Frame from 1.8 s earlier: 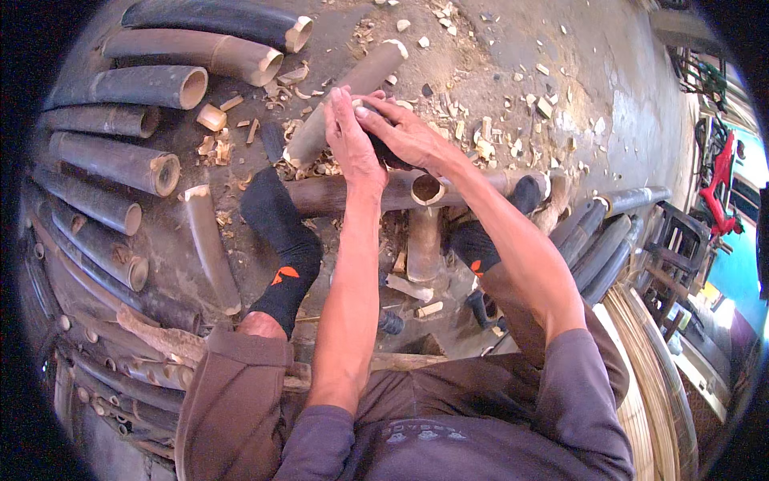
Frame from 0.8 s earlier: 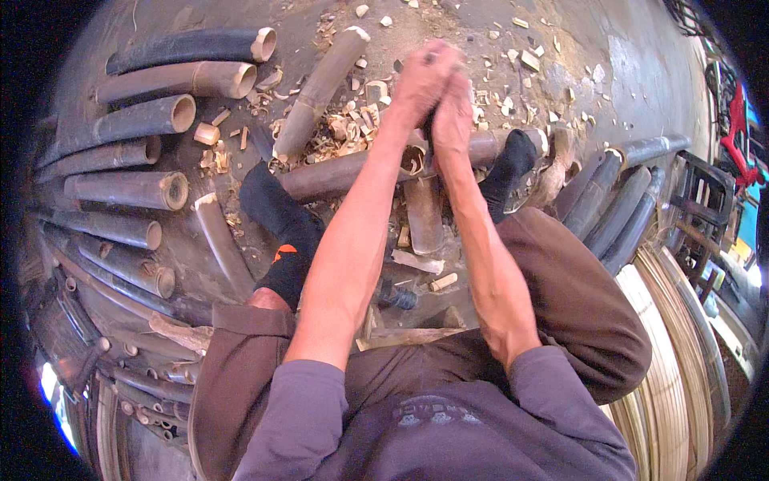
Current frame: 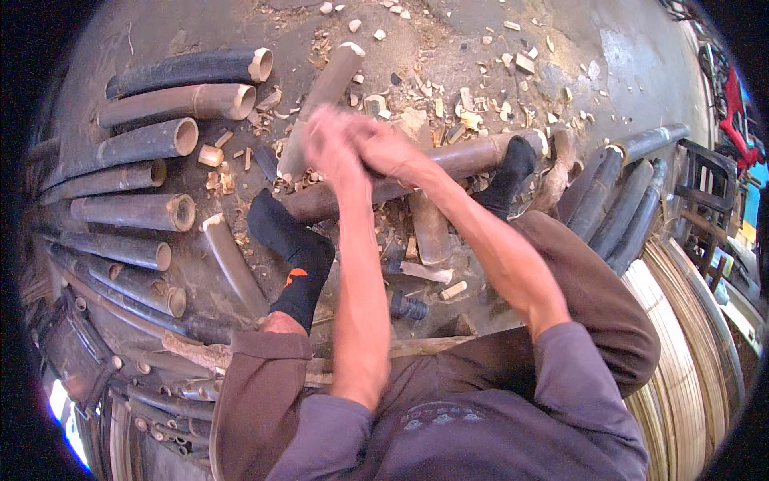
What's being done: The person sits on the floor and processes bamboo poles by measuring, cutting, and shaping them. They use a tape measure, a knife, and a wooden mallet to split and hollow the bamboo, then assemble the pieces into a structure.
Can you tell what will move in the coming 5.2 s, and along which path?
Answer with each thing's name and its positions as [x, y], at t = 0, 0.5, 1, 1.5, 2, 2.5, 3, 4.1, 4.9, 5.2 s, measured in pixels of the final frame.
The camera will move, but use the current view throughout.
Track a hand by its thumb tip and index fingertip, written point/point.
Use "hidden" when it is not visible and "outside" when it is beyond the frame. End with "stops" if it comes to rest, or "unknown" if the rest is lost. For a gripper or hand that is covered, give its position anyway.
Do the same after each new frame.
carving knife with black wrapped handle: hidden hidden hidden hidden [390, 136] [438, 140] [396, 148] hidden [416, 123] [476, 226]
left hand: [331, 113]/[331, 107] [319, 119]/[318, 121] [417, 66]/[413, 67] [320, 152]/[315, 145] [340, 81]/[339, 87] [460, 75]/[451, 74] [391, 69]/[388, 75] [511, 122]/[502, 117] [391, 175]/[407, 170] [443, 184]/[483, 187]
right hand: [347, 124]/[343, 126] [332, 131]/[318, 133] [419, 82]/[412, 75] [338, 159]/[332, 147] [362, 89]/[352, 97] [459, 91]/[433, 88] [398, 82]/[379, 93] [496, 135]/[488, 117] [418, 102]/[431, 74] [468, 261]/[502, 222]

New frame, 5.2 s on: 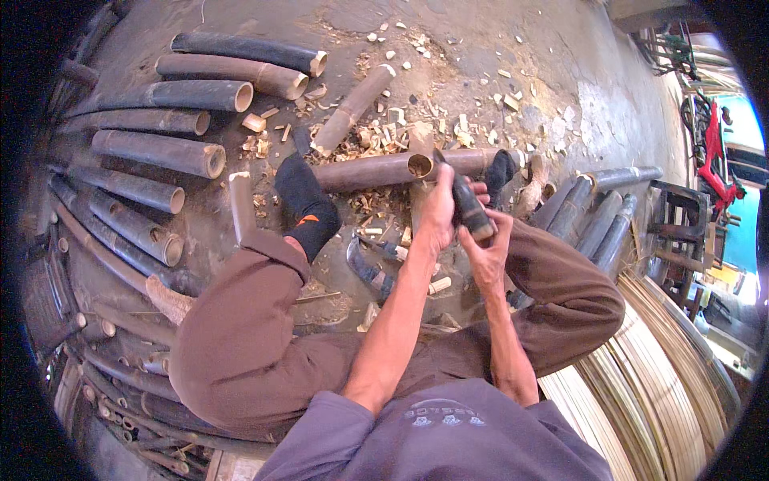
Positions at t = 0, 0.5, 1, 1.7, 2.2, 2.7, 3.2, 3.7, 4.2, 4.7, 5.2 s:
carving knife with black wrapped handle: [466, 202] [435, 200] [430, 194] [435, 189] [451, 164] [414, 195] [414, 200] [379, 166] [449, 178] [378, 181] [447, 210]
left hand: [443, 166]/[472, 177] [456, 208]/[432, 197] [439, 179]/[437, 196] [448, 175]/[431, 195] [431, 142]/[449, 156] [422, 175]/[402, 196] [406, 177]/[408, 196] [403, 169]/[378, 173] [436, 151]/[450, 170] [372, 147]/[368, 156] [385, 190]/[382, 155]
right hand: [459, 226]/[487, 199] [411, 213]/[436, 192] [431, 205]/[434, 187] [425, 199]/[434, 176] [448, 178]/[440, 162] [407, 206]/[407, 179] [406, 214]/[405, 177] [361, 154]/[386, 154] [440, 187]/[434, 168] [383, 164]/[406, 162] [439, 228]/[457, 193]

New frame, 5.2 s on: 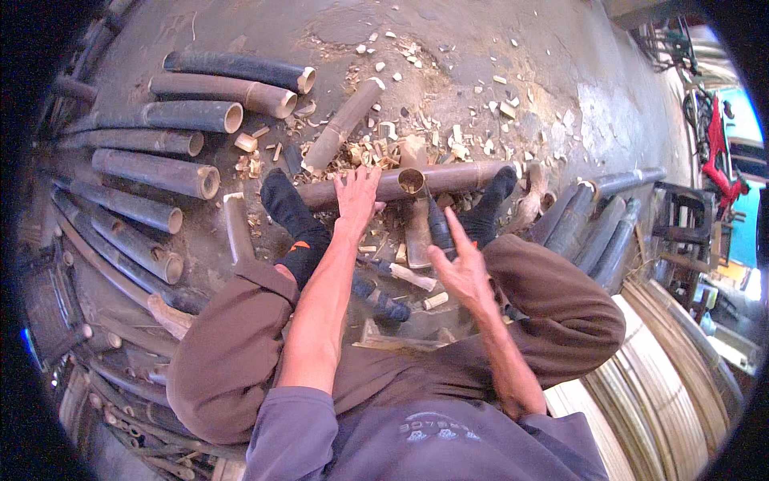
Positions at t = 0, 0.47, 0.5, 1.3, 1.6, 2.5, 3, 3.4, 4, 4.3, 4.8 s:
carving knife with black wrapped handle: [440, 228] [531, 112] [527, 110] [406, 143] [435, 153] [379, 154] [369, 170] [431, 156] [392, 157] [375, 186] [448, 175]
left hand: [380, 206]/[376, 171] [384, 152]/[377, 147] [381, 141]/[378, 139] [375, 93]/[382, 98] [446, 94]/[451, 103] [369, 99]/[381, 101] [335, 155]/[343, 150] [451, 107]/[455, 108] [381, 99]/[381, 104] [334, 150]/[342, 147] [490, 140]/[491, 145]
right hand: [431, 248]/[450, 210] [561, 99]/[548, 86] [560, 93]/[539, 81] [390, 104]/[382, 119] [450, 111]/[434, 117] [378, 112]/[381, 106] [350, 162]/[348, 152] [451, 117]/[441, 118] [388, 109]/[376, 119] [347, 157]/[345, 154] [481, 148]/[473, 143]

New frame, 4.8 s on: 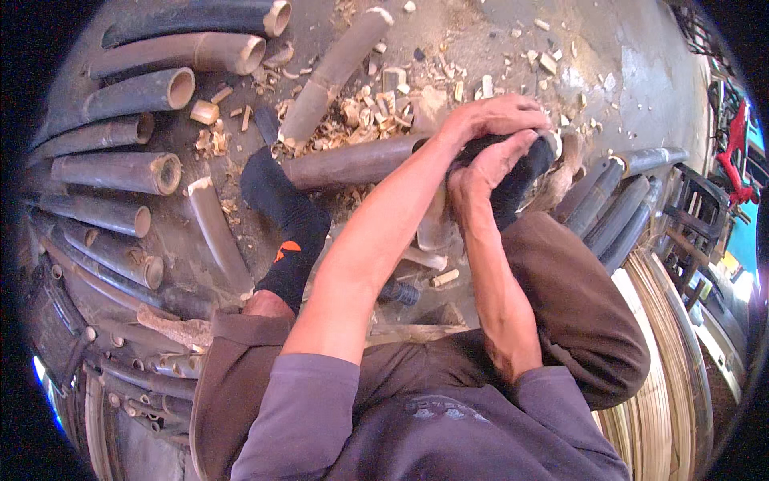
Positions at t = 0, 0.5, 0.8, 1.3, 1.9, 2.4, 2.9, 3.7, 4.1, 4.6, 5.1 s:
carving knife with black wrapped handle: [478, 147] [381, 167] [454, 101] [489, 206] [452, 198] [449, 192] [487, 154] [399, 207] [411, 200] [386, 168] [388, 243]
short tan bamboo tube with trimmed ends: [333, 76] [333, 76] [333, 76] [333, 76] [333, 76] [333, 76] [333, 76] [333, 76] [333, 76] [333, 76] [335, 26]
left hand: [541, 114]/[537, 115] [329, 130]/[322, 131] [432, 150]/[455, 158] [496, 214]/[469, 194] [460, 166]/[451, 188] [475, 175]/[449, 190] [465, 124]/[478, 142] [424, 166]/[395, 177] [411, 164]/[399, 186] [385, 106]/[352, 88] [362, 92]/[333, 61]
right hand: [529, 123]/[513, 106] [345, 137]/[333, 134] [473, 80]/[477, 60] [457, 232]/[501, 191] [439, 202]/[452, 160] [437, 200]/[449, 171] [477, 174]/[463, 145] [389, 195]/[415, 151] [391, 208]/[409, 156] [379, 144]/[410, 135] [387, 261]/[385, 220]

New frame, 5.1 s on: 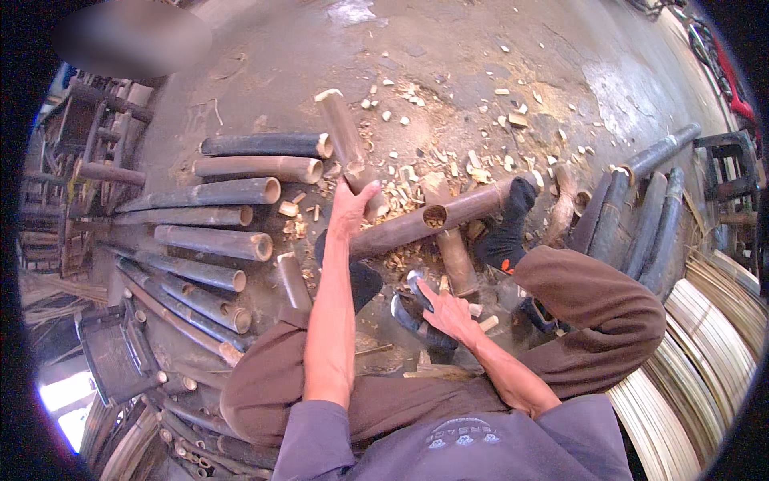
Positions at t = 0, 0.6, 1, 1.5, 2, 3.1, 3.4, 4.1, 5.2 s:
carving knife with black wrapped handle: [423, 295] [429, 313] stops
short tan bamboo tube with trimmed ends: [350, 150] [389, 192] [406, 196] [418, 194] [408, 212] [448, 271] [446, 269] [443, 270] [445, 150]
wooden club mallet: [561, 202] [566, 192] [555, 192] [557, 101] [417, 198] [557, 200] stops
left hand: [374, 186]/[357, 172] [388, 178]/[357, 166] [432, 190]/[391, 175] [445, 189]/[405, 168] [428, 199]/[398, 177] [403, 239]/[400, 213] [403, 240]/[403, 216] [411, 243]/[408, 218] [418, 220]/[407, 211]
right hand: [428, 313]/[420, 279] [545, 196]/[566, 183] [542, 204]/[563, 211] [507, 145]/[569, 74] [450, 235]/[448, 165] [447, 269]/[450, 262] [439, 282]/[448, 267] [441, 286]/[449, 277] [478, 266]/[485, 245]

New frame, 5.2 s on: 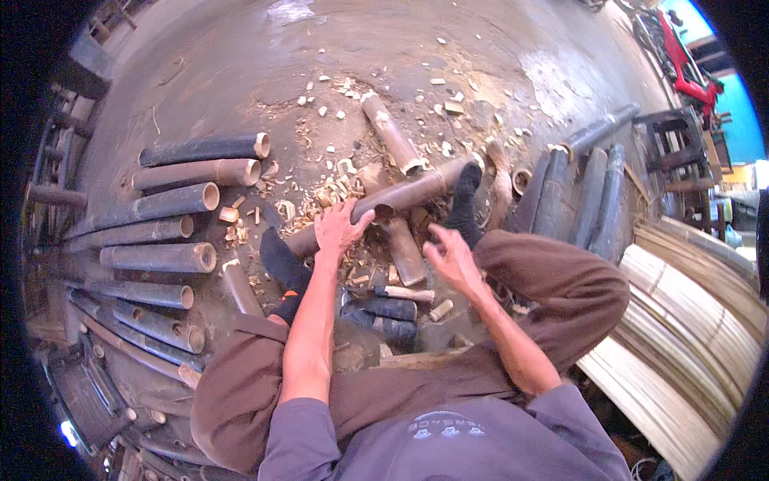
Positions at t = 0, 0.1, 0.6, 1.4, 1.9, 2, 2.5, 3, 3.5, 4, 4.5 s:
carving knife with black wrapped handle: [384, 308] [384, 308] [384, 308] [384, 308] [377, 300] [380, 302] [390, 241] [370, 239] [391, 245] [407, 225] [376, 265]
long brown bamboo tube with round side hole: [384, 206] [388, 207] [400, 199] [376, 224] [378, 214] [376, 215] [371, 212] [371, 210] [381, 205] [378, 203] [386, 211]
left hand: [363, 210]/[351, 202] [366, 222]/[351, 195] [359, 224]/[344, 188] [356, 238]/[346, 203] [354, 236]/[345, 205] [355, 237]/[346, 206] [366, 227]/[350, 201] [364, 213]/[346, 209] [392, 208]/[353, 198] [387, 210]/[357, 202] [365, 229]/[346, 198]
right hand: [427, 250]/[432, 229] [427, 278]/[431, 260] [414, 271]/[415, 257] [386, 318]/[389, 302] [385, 316]/[395, 295] [390, 317]/[400, 295] [383, 245]/[387, 246] [365, 236]/[372, 242] [390, 227]/[380, 239] [392, 210]/[406, 236] [379, 240]/[375, 251]

